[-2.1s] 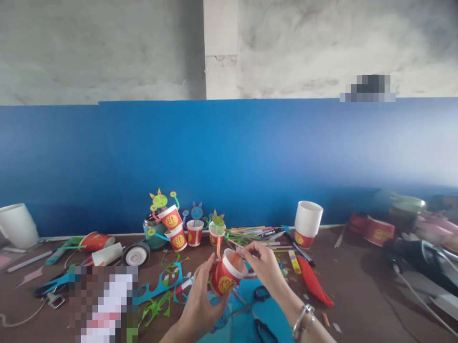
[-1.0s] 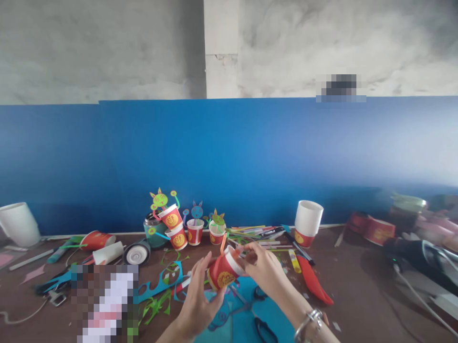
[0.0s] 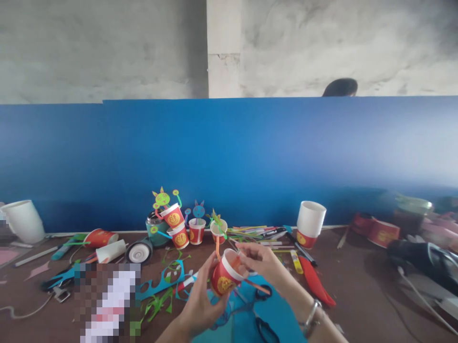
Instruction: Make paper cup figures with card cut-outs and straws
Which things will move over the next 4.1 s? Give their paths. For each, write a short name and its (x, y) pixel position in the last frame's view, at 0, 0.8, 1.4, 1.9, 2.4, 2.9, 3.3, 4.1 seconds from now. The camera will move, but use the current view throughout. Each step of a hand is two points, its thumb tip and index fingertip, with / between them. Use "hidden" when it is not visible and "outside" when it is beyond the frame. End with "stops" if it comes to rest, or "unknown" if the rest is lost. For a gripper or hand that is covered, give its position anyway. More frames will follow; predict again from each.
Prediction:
left hand: (224, 289)/(215, 255) (228, 298)/(220, 256) (221, 285)/(214, 258) (217, 281)/(216, 259) (219, 283)/(222, 265) (218, 283)/(222, 265) (218, 281)/(219, 261) (225, 286)/(221, 259)
right hand: (239, 254)/(234, 247) (247, 267)/(238, 257) (240, 252)/(237, 261) (243, 245)/(238, 250) (239, 251)/(239, 265) (241, 253)/(239, 265) (246, 255)/(243, 265) (240, 255)/(240, 260)

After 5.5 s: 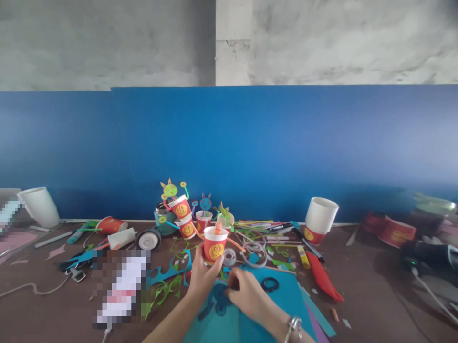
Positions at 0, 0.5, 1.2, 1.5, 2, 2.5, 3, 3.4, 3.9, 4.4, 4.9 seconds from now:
red paper cup with orange straw arms: (215, 245) (226, 254) (230, 258) (231, 258) (232, 263) (236, 269) (239, 273) (224, 254) (223, 254) (221, 251) (212, 249)
large blue card face cut-out: (221, 293) (246, 234) (242, 240) (243, 240) (244, 243) (247, 247) (249, 249) (225, 227) (225, 228) (222, 224) (213, 225)
left hand: (220, 255)/(211, 246) (230, 267)/(223, 250) (232, 272)/(226, 253) (233, 275)/(228, 255) (234, 280)/(226, 254) (239, 289)/(231, 250) (243, 293)/(235, 253) (232, 267)/(225, 249) (232, 268)/(220, 242) (231, 267)/(220, 241) (219, 254)/(211, 239)
right hand: (230, 294)/(228, 290) (250, 233)/(247, 225) (246, 236)/(238, 231) (246, 236)/(238, 230) (240, 243)/(241, 246) (240, 248)/(245, 252) (240, 247)/(244, 253) (242, 239)/(241, 244) (238, 236)/(238, 248) (231, 243)/(229, 242) (226, 275)/(221, 273)

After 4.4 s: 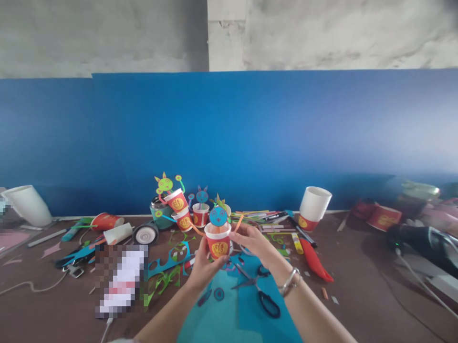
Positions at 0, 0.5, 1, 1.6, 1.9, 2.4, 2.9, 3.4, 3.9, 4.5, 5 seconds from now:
red paper cup with orange straw arms: (218, 242) (209, 240) (195, 233) (193, 233) (198, 236) (209, 241) (213, 238) stops
large blue card face cut-out: (218, 216) (210, 217) (192, 211) (191, 211) (197, 213) (207, 219) (217, 220) stops
small blue card circle: (218, 293) (218, 293) (220, 298) (240, 252) (230, 260) (228, 262) (228, 278) (228, 283) stops
thin white tape roll: (250, 243) (250, 243) (250, 243) (250, 243) (250, 243) (250, 243) (250, 243) (247, 241) (229, 242) stops
left hand: (228, 256)/(218, 232) (216, 245)/(209, 231) (200, 233)/(194, 230) (197, 233)/(193, 229) (203, 236)/(197, 228) (213, 240)/(204, 231) (208, 239)/(195, 230) (211, 246)/(214, 239) (228, 262)/(231, 237) (224, 248)/(224, 251) (220, 247)/(221, 252)
right hand: (228, 234)/(226, 233) (223, 264)/(219, 262) (228, 298)/(219, 296) (245, 259)/(235, 256) (236, 265)/(224, 259) (231, 268)/(224, 257) (232, 283)/(220, 278) (253, 250)/(246, 248) (237, 249)/(237, 249) (230, 249)/(231, 260) (229, 247)/(238, 255)

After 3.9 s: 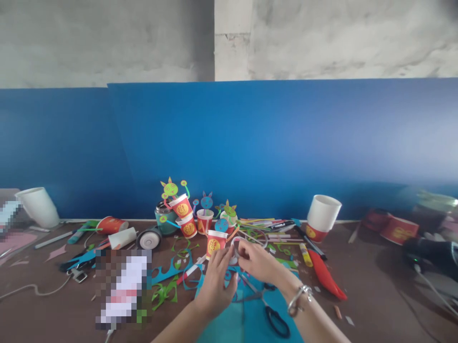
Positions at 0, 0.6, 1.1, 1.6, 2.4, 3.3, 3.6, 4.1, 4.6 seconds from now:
small blue card circle: (233, 296) (233, 296) (233, 296) (233, 296) hidden (233, 262) stops
thin white tape roll: (235, 252) (232, 253) (235, 253) (250, 256) (251, 260) stops
left hand: (233, 272)/(236, 246) (229, 257)/(229, 260) (225, 256)/(226, 261) (220, 252)/(222, 253) (224, 254)/(224, 258) (230, 259)/(230, 264) (231, 261)/(230, 264) (235, 261)/(231, 263) (238, 264)/(234, 274)
right hand: (242, 259)/(242, 258) (236, 259)/(236, 270) (234, 256)/(243, 265) (244, 275)/(240, 270) (236, 294)/(235, 296) (236, 258)/(235, 269) (235, 260)/(235, 269) (236, 260)/(236, 270) (236, 258)/(241, 272)

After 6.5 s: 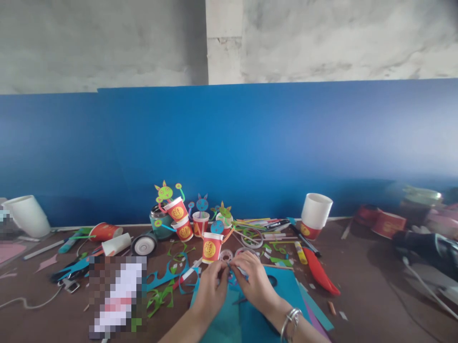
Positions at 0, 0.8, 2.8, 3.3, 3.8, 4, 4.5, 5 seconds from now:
red paper cup with orange straw arms: (212, 248) (212, 248) (222, 257) (224, 257) stops
large blue card face cut-out: (217, 228) (217, 228) (226, 232) (228, 233) (229, 233) (230, 234) (234, 235) (230, 233)
small blue card circle: (229, 267) (229, 264) (252, 239) (252, 239) (252, 240) (252, 241) (254, 241) (249, 242)
left hand: (228, 268)/(230, 275) (225, 261)/(224, 273) (228, 264)/(216, 251) (230, 265)/(218, 252) (231, 266)/(219, 253) (231, 267)/(220, 253) (233, 269)/(223, 253) (231, 267)/(219, 252)
right hand: (232, 265)/(227, 268) (235, 263)/(233, 265) (256, 235)/(256, 232) (253, 235)/(255, 233) (254, 238)/(254, 233) (254, 238)/(254, 233) (256, 238)/(258, 232) (252, 238)/(249, 248)

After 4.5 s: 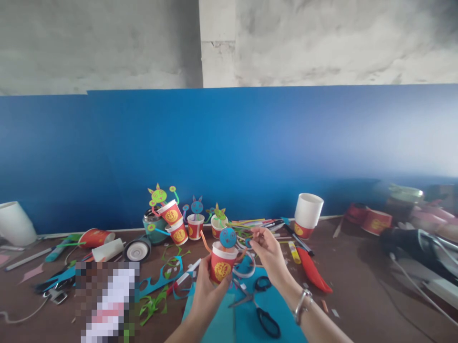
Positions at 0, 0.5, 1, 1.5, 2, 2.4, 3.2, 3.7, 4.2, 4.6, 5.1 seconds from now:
red paper cup with orange straw arms: (223, 262) (221, 261) (219, 260) (227, 267) (219, 260) (221, 262) (224, 263) (202, 252) (206, 250) stops
large blue card face cut-out: (228, 237) (224, 235) (224, 234) (237, 245) (222, 234) (224, 236) (227, 239) (200, 230) (208, 229) stops
small blue card circle: (248, 242) (243, 244) (244, 244) (244, 241) (244, 239) (243, 239) (242, 242) (219, 227) (225, 228) stops
small blue card circle: hidden hidden hidden hidden hidden hidden hidden (220, 280) (221, 276) (221, 274) (218, 263)
left hand: (228, 272)/(218, 255) (225, 269)/(214, 255) (225, 270)/(213, 254) (231, 279)/(222, 258) (226, 270)/(215, 256) (229, 273)/(217, 258) (231, 276)/(220, 257) (211, 256)/(198, 251) (210, 257)/(192, 248) (212, 269)/(214, 251) (223, 266)/(222, 260)
right hand: (250, 239)/(252, 233) (246, 239)/(243, 250) (245, 239)/(241, 240) (242, 248)/(246, 261) (246, 238)/(243, 246) (245, 237)/(242, 249) (241, 241)/(243, 261) (231, 263)/(230, 271) (221, 283)/(216, 279) (225, 272)/(223, 275) (239, 264)/(235, 262)

